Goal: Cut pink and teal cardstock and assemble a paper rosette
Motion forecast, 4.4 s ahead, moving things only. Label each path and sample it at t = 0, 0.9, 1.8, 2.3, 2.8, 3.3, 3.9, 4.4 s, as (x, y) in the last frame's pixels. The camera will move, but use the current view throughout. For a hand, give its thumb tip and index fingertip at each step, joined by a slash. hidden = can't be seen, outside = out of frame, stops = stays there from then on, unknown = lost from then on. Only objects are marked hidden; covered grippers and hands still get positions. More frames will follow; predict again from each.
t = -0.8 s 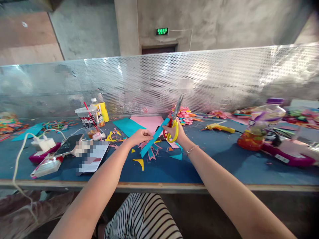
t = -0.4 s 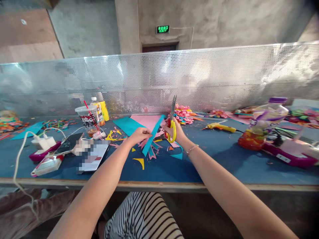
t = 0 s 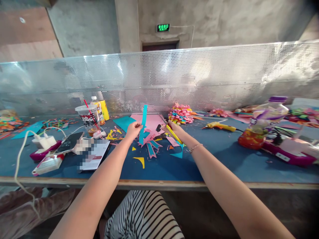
yellow and red handled scissors: (169, 129) (165, 133) (161, 132) (167, 130) (177, 137) (178, 142) (187, 116) (177, 118)
teal cardstock strip: (143, 125) (141, 128) (149, 127) (142, 133) (142, 134) (144, 141) (142, 139) (145, 134)
short teal cardstock piece: hidden hidden hidden (162, 110) (171, 130) (170, 134) (170, 124) (162, 134)
left hand: (143, 126)/(142, 127) (141, 122)/(142, 124) (149, 127)/(148, 128) (148, 125)/(147, 127) (145, 125)/(143, 127) (151, 135)/(149, 136) (152, 137)/(150, 136) (150, 124)/(147, 125)
right hand: (162, 128)/(166, 129) (160, 136)/(163, 134) (158, 136)/(161, 136) (163, 129)/(166, 130) (171, 134)/(176, 133) (177, 141)/(177, 137) (182, 125)/(177, 118) (165, 121)/(172, 119)

